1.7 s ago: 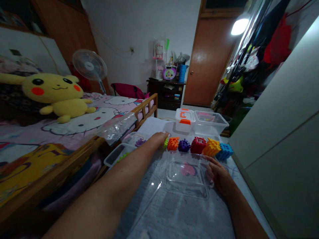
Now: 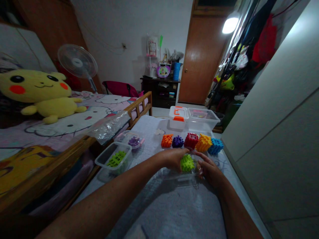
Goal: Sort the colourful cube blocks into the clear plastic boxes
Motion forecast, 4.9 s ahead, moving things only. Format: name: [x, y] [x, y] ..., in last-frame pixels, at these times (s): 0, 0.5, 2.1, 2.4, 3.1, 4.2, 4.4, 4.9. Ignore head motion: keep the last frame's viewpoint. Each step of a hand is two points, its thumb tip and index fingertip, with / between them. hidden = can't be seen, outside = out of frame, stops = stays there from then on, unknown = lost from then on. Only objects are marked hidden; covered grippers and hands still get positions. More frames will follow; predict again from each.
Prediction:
shallow clear plastic box: [182, 174] [183, 176] [177, 168] stops
orange cube block: [167, 141] [167, 141] [169, 142] [170, 143] [174, 147] [171, 164] stops
left hand: [179, 175]/[191, 155] [185, 172]/[191, 159] [169, 149]/[174, 138] unknown

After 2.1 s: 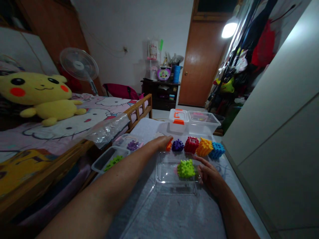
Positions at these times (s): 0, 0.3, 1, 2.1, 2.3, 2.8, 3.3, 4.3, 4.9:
plain clear plastic lid: [137, 197] [137, 197] [137, 197] [137, 197] [137, 197] [137, 197] [130, 204] [178, 152] [177, 165]
orange cube block: [168, 145] [170, 147] [174, 151] [171, 170] stops
right hand: [198, 164]/[193, 158] [198, 165]/[193, 159] [199, 166]/[194, 159] [198, 165]/[193, 159] [198, 166]/[193, 159] [198, 166]/[193, 159] [198, 166]/[193, 159] [198, 164]/[199, 157] [194, 159]/[193, 157]

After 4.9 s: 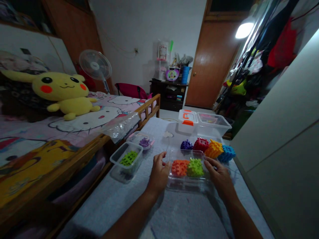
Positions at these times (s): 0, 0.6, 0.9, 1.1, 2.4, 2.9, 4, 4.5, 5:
shallow clear plastic box: [186, 172] [186, 173] [187, 173] [186, 172] [178, 152] [170, 153] [163, 130] [162, 132] [158, 130]
plain clear plastic lid: [187, 164] [187, 166] [188, 166] [188, 166] [179, 149] [170, 149] [163, 127] [162, 129] [157, 127]
lime green cube block: [195, 168] [195, 168] [195, 167] [195, 167] [184, 144] [173, 142] [165, 125] [163, 127] [158, 125]
orange cube block: [179, 168] [179, 168] [179, 169] [179, 168] [173, 155] [168, 156] [162, 132] [162, 134] [157, 132]
left hand: [168, 162]/[166, 153] [170, 163]/[168, 157] [170, 165]/[166, 168] [170, 165]/[166, 168] [167, 160]/[167, 155] [166, 163]/[163, 161] [168, 156]/[165, 149] [170, 149]/[166, 142] [163, 135]/[165, 135]
right hand: [204, 160]/[202, 158] [202, 163]/[201, 160] [202, 163]/[201, 161] [203, 163]/[202, 161] [208, 161]/[201, 161] [176, 159]/[175, 157] [165, 129]/[166, 133] [166, 134]/[168, 134] [161, 132]/[163, 130]

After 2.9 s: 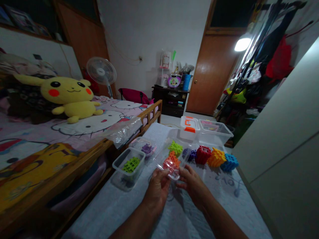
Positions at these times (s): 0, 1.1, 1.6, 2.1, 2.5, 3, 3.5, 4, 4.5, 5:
shallow clear plastic box: [172, 160] [165, 136] [165, 138] [160, 136] [156, 135] stops
plain clear plastic lid: [172, 156] [165, 133] [165, 135] [160, 133] [156, 132] stops
lime green cube block: [175, 149] [167, 131] [165, 133] [160, 130] [157, 129] stops
orange cube block: [171, 163] [164, 138] [164, 140] [159, 138] [157, 136] stops
clear box with orange latches: [189, 131] [189, 131] [189, 131] [189, 131] [189, 131] [189, 131] [187, 131] [184, 131] [177, 135] [191, 178]
clear lid with orange handle: [190, 123] [190, 123] [190, 123] [190, 123] [190, 123] [190, 123] [187, 122] [184, 121] [179, 125] [194, 169]
left hand: [169, 170]/[165, 169] [170, 163]/[167, 156] [172, 156]/[169, 148] [165, 141]/[167, 142] [163, 141]/[165, 141] [175, 143]/[173, 143] unknown
right hand: [179, 167]/[177, 164] [168, 136]/[169, 139] [168, 140]/[170, 140] [163, 138]/[165, 136] [164, 133]/[166, 133] [189, 127]/[188, 128] unknown

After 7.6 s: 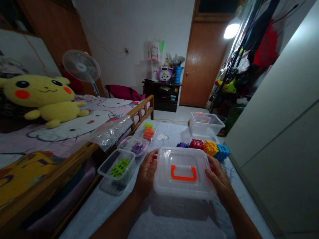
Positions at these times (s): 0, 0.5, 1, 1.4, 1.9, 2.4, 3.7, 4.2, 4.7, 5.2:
clear box with orange latches: [182, 181] [181, 184] [181, 185] [178, 188] [176, 184] [171, 190] [176, 197] stops
clear lid with orange handle: [183, 173] [182, 177] [180, 180] [183, 183] [239, 182] [223, 194] hidden hidden hidden hidden
right hand: [207, 168]/[204, 155] [205, 172]/[205, 158] [190, 189]/[184, 193] [193, 182]/[181, 172] [239, 178]/[230, 175] [214, 184]/[211, 184] [205, 164]/[198, 164] [190, 161]/[186, 154] stops

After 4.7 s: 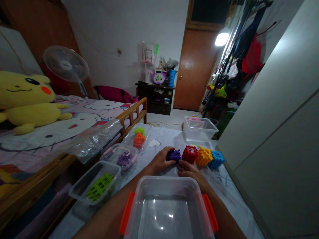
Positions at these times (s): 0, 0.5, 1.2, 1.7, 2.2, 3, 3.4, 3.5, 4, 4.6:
left hand: [174, 163]/[177, 150] [174, 165]/[178, 152] [173, 166]/[178, 151] [174, 166]/[177, 152] [174, 165]/[177, 152] [172, 167]/[174, 151] [173, 165]/[174, 153] [173, 165]/[174, 152] [166, 161]/[166, 154] [178, 163]/[181, 145]
right hand: [182, 172]/[179, 162] [182, 172]/[181, 163] [181, 174]/[181, 164] [181, 174]/[180, 164] [182, 175]/[180, 164] [181, 172]/[182, 162] [180, 173]/[181, 159] [180, 172]/[181, 159] [185, 172]/[184, 163] [200, 177]/[193, 173]

